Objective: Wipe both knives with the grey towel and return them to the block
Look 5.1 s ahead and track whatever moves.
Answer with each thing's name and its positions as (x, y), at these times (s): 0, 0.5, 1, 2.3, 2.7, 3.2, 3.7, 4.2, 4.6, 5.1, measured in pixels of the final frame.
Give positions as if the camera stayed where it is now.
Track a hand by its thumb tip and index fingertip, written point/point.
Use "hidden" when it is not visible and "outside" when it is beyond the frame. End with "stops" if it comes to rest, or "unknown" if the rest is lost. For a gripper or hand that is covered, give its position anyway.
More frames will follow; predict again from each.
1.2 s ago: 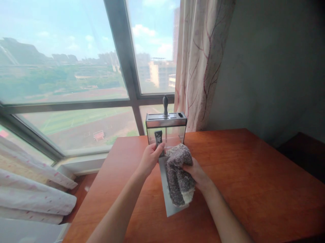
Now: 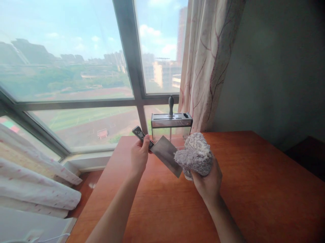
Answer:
steel cleaver with dark handle: (164, 153) (162, 145) (164, 141) (166, 162) (166, 156) (168, 150) (171, 151) (176, 142) (171, 149) (167, 141)
fluffy grey towel: (194, 157) (174, 161) (192, 161) (201, 163) (209, 155) (198, 154) (194, 154) (175, 163) (188, 157) (174, 164)
left hand: (149, 137)/(153, 144) (147, 136)/(152, 142) (139, 137)/(144, 139) (145, 143)/(146, 144) (144, 142)/(146, 143) (148, 143)/(148, 140) (155, 146)/(154, 143) (155, 146)/(156, 144) (152, 146)/(154, 144) (145, 143)/(148, 140)
right hand: (189, 166)/(202, 150) (174, 171)/(175, 152) (199, 154)/(195, 150) (207, 154)/(196, 153) (212, 156)/(212, 150) (197, 158)/(206, 147) (192, 161)/(205, 148) (173, 176)/(174, 155) (185, 164)/(192, 146) (174, 177)/(171, 156)

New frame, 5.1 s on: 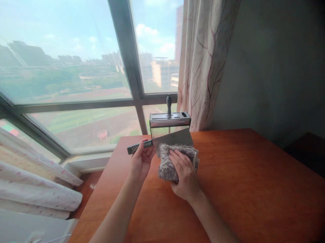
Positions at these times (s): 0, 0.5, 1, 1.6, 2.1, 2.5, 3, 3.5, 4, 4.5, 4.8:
steel cleaver with dark handle: (166, 140) (168, 145) (174, 146) (179, 143) (182, 144) (175, 148) (164, 151) (160, 161) (157, 170) (157, 164) (157, 159)
fluffy grey towel: (173, 163) (194, 155) (196, 159) (191, 160) (181, 164) (197, 157) (195, 160) (191, 171) (178, 180) (177, 175) (179, 172)
left hand: (144, 142)/(146, 140) (144, 143)/(147, 141) (151, 146)/(153, 143) (158, 149)/(159, 145) (164, 152)/(164, 146) (155, 147)/(158, 143) (143, 142)/(147, 143) (145, 143)/(147, 144) (163, 150)/(164, 150) (152, 144)/(155, 144) (145, 142)/(149, 141)
right hand: (173, 176)/(169, 155) (196, 154)/(204, 146) (208, 153)/(201, 150) (204, 155)/(197, 150) (186, 158)/(184, 152) (203, 152)/(200, 148) (197, 157)/(198, 151) (188, 172)/(187, 159) (172, 184)/(166, 166) (172, 179)/(166, 160) (177, 174)/(173, 167)

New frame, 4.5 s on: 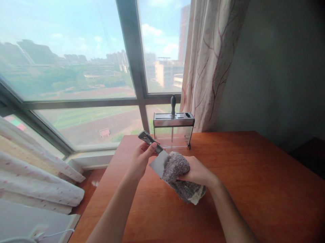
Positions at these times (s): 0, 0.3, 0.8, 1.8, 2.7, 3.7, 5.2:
steel cleaver with dark handle: (160, 164) (161, 158) (164, 155) (152, 148) (160, 155) (161, 157) (178, 184)
fluffy grey towel: (181, 175) (182, 173) (179, 162) hidden (191, 165) (189, 187) (203, 151)
left hand: (157, 144)/(159, 144) (149, 141)/(153, 141) (163, 153)/(164, 163) (150, 150)/(151, 148) (167, 158)/(169, 161) (157, 151)/(158, 160) (180, 171)/(168, 178)
right hand: (176, 179)/(169, 161) (180, 175)/(176, 167) (182, 164)/(181, 160) unknown

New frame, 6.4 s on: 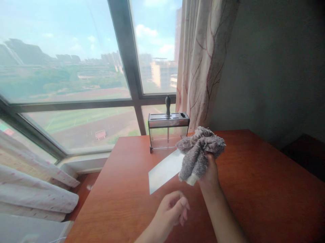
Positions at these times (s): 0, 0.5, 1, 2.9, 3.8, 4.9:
steel cleaver with dark handle: hidden (164, 158) (163, 161) (163, 158) (154, 148) (154, 148)
fluffy grey towel: hidden (197, 154) (190, 157) (193, 156) (184, 157) (190, 159)
left hand: (185, 196)/(187, 210) (168, 160)/(169, 162) (171, 166)/(171, 164) unknown

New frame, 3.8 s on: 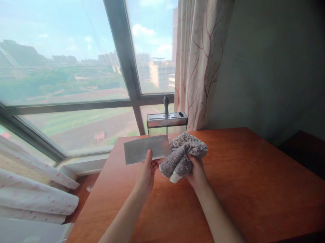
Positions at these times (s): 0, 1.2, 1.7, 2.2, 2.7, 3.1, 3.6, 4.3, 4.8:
steel cleaver with dark handle: (153, 148) (152, 148) (153, 148) (148, 146) (148, 148) (147, 147) (149, 147) (142, 146) (147, 146)
fluffy grey towel: (183, 155) (189, 157) (187, 157) (186, 157) (184, 156) (183, 156) (183, 158) (176, 158) (177, 160)
left hand: (151, 151)/(157, 152) (155, 153)/(156, 154) (152, 152)/(153, 151) (151, 151)/(150, 150) (152, 154)/(153, 154) (150, 153)/(151, 156) (151, 154)/(152, 156) (145, 149)/(148, 152) (150, 152)/(153, 155)
right hand: (188, 154)/(189, 147) (198, 148)/(194, 146) unknown

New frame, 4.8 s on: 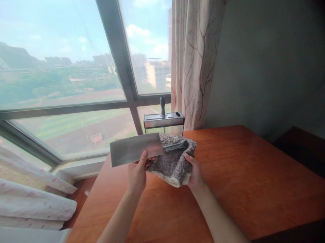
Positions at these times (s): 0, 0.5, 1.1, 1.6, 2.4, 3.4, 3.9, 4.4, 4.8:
steel cleaver with dark handle: (144, 147) (150, 150) (149, 150) (153, 150) (145, 148) (145, 148) (153, 150) (145, 148) (147, 148)
fluffy grey towel: (174, 159) (178, 156) (179, 155) (182, 153) (183, 153) (174, 153) (179, 159) (175, 154) (177, 152)
left hand: (147, 153)/(150, 156) (154, 156)/(156, 158) (153, 155)/(154, 158) (154, 155)/(154, 153) (149, 154)/(152, 158) (150, 154)/(151, 151) (156, 156)/(157, 155) (148, 152)/(148, 150) (150, 153)/(151, 152)
right hand: (185, 154)/(178, 150) (185, 149)/(178, 145) (183, 151)/(181, 148) (186, 153)/(184, 145) (182, 150)/(186, 145) (170, 170)/(165, 153) (178, 163)/(173, 151) (170, 167)/(165, 152) (169, 165)/(169, 150)

